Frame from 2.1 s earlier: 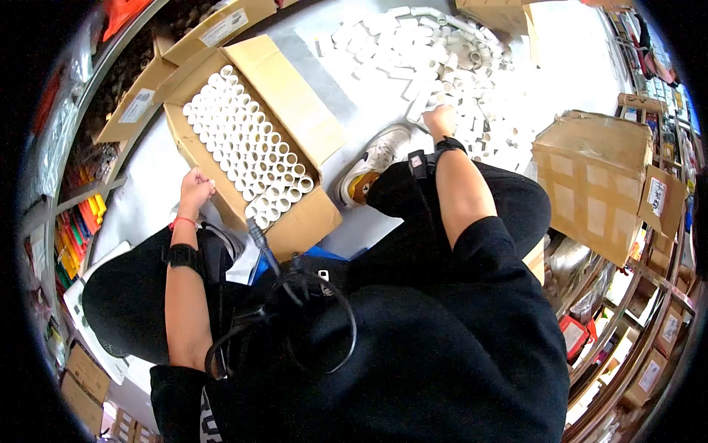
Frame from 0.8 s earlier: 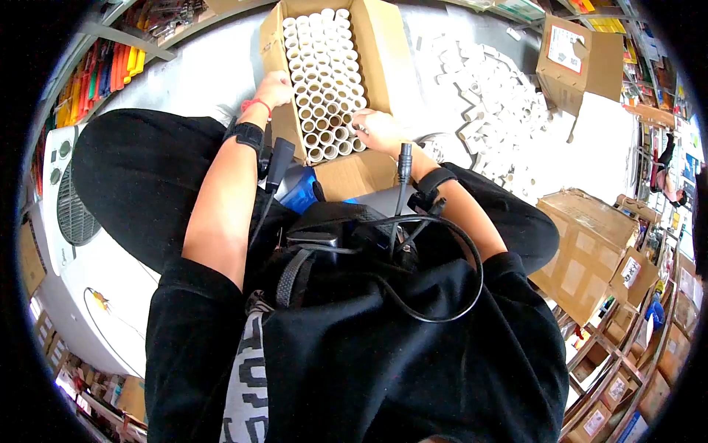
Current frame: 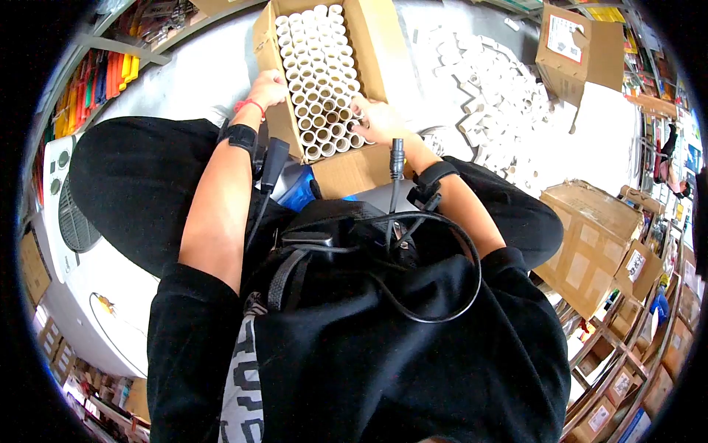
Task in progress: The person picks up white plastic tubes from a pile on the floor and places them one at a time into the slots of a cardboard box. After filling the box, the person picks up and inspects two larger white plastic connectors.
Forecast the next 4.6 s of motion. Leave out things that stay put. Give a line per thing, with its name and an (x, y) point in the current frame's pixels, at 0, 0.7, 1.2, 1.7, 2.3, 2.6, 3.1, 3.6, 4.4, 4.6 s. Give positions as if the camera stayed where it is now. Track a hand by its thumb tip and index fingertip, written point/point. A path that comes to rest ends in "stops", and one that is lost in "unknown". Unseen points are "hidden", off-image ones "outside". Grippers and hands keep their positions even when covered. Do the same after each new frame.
white plastic tube: hidden hidden (480, 139) (452, 54) (371, 118) (368, 120) stops
right hand: (358, 125)/(356, 109) (469, 138)/(476, 141) (484, 140)/(483, 144) (449, 57)/(452, 49) (379, 130)/(372, 120) (377, 133)/(370, 121) (380, 131)/(370, 121) (382, 119)/(375, 114) (380, 118)/(378, 120) (380, 118)/(377, 120)

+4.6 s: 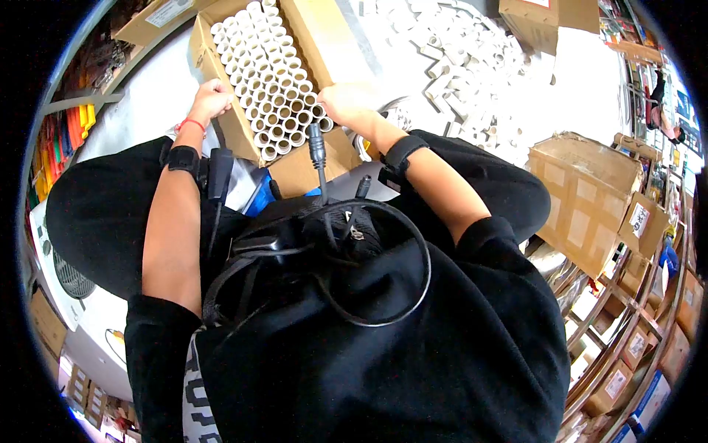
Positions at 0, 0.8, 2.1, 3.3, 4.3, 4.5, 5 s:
white plastic tube: hidden (449, 130) (279, 89) (260, 96) hidden hidden hidden
white plastic tube: hidden hidden hidden hidden (432, 104) (434, 102) (441, 46)
right hand: (329, 103)/(327, 106) (437, 130)/(440, 127) (297, 94)/(293, 90) (260, 100)/(258, 98) (441, 103)/(439, 104) (441, 103)/(436, 102) (438, 40)/(438, 44)

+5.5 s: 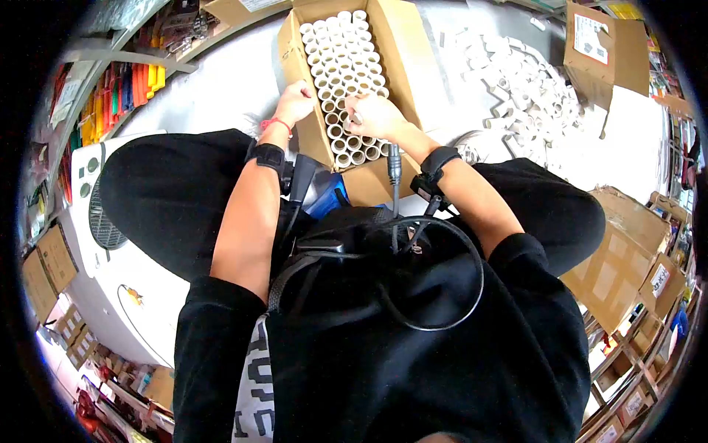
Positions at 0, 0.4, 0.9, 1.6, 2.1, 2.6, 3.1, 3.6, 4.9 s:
white plastic tube: hidden hidden hidden hidden hidden (496, 123) (483, 119) (378, 78) (366, 118)
right hand: (353, 125)/(356, 112) (353, 129)/(350, 115) (351, 131)/(347, 119) (352, 126)/(350, 122) (484, 101)/(500, 99) (491, 126)/(506, 122) (487, 117)/(491, 118) (382, 80)/(379, 63) (371, 119)/(364, 116)

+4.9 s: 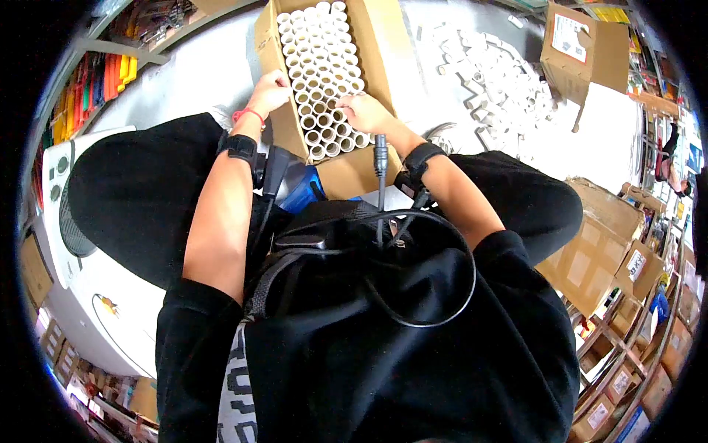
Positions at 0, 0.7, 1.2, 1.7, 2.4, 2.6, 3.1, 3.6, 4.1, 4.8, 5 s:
white plastic tube: hidden hidden hidden (482, 174) (487, 163) (484, 160) (478, 136) (390, 52) (300, 20) (339, 16) (368, 3)
white plastic tube: hidden hidden hidden hidden hidden hidden hidden (386, 44) (270, 14) (316, 16) (331, 18)
white plastic tube: hidden hidden hidden hidden hidden hidden hidden (385, 62) (260, 14) (297, 22) (297, 29)
left hand: (289, 90)/(286, 89) (286, 90)/(282, 86) (294, 90)/(290, 84) (298, 89)/(295, 83) (298, 89)/(293, 85) (296, 89)/(295, 85) (291, 89)/(289, 84) (297, 53)/(300, 59) outside outside (316, 15)/(326, 5)
right hand: (347, 110)/(340, 107) (472, 108)/(487, 105) (484, 182)/(482, 186) (488, 170)/(497, 187) (479, 161)/(497, 166) (477, 158)/(493, 164) (484, 124)/(483, 127) (391, 49)/(383, 33) (298, 42)/outside (357, 40)/outside (357, 28)/outside

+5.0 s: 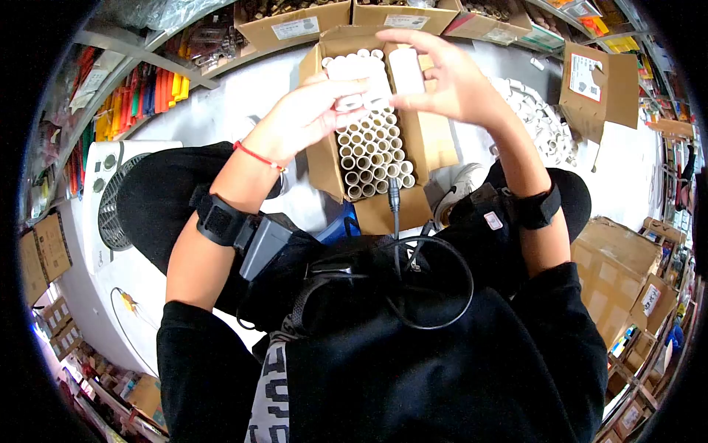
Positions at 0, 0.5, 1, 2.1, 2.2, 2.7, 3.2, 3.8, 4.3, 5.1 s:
white plastic tube: (406, 73) (394, 124) (387, 141) (386, 148) (385, 147) hidden hidden hidden hidden hidden
white plastic tube: (376, 82) (377, 51) (403, 62) (407, 71) (405, 71) (403, 70) (393, 83) (400, 108) (399, 142) hidden
white plastic tube: (348, 89) (345, 60) (368, 67) (371, 76) (370, 76) (370, 80) (361, 94) (359, 79) (359, 78) (377, 85)
left hand: (365, 80)/(371, 69) (354, 57)/(364, 47) (377, 53)/(389, 47) (382, 65)/(394, 57) (380, 66)/(391, 56) (384, 67)/(392, 56) (391, 75)/(393, 64) (357, 47)/(376, 63) (355, 45)/(374, 63) (368, 51)/(402, 74)
right hand: (397, 94)/(387, 43) (384, 134)/(389, 117) (387, 148)/(386, 137) (385, 154)/(384, 150) (384, 154)/(385, 151) (433, 10)/(403, 22) (397, 42)/(383, 38) (403, 98)/(403, 83) (402, 148)/(400, 136) (401, 49)/(387, 48)

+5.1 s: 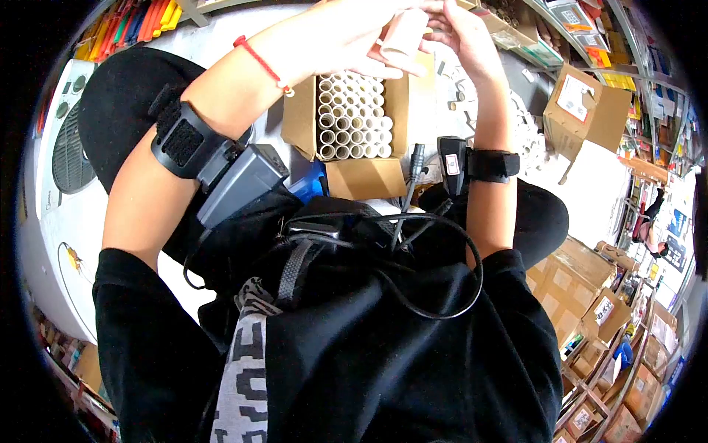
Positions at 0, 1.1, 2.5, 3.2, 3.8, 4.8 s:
white plastic tube: (404, 34) (353, 75) (324, 106) (329, 104) (334, 106) (336, 106)
left hand: outside/(440, 27) outside outside outside stops
right hand: (434, 12)/(417, 8) (345, 82)/(348, 72) (325, 118)/(321, 99) (330, 102)/(328, 99) (335, 101)/(334, 101) (334, 102)/(334, 102)

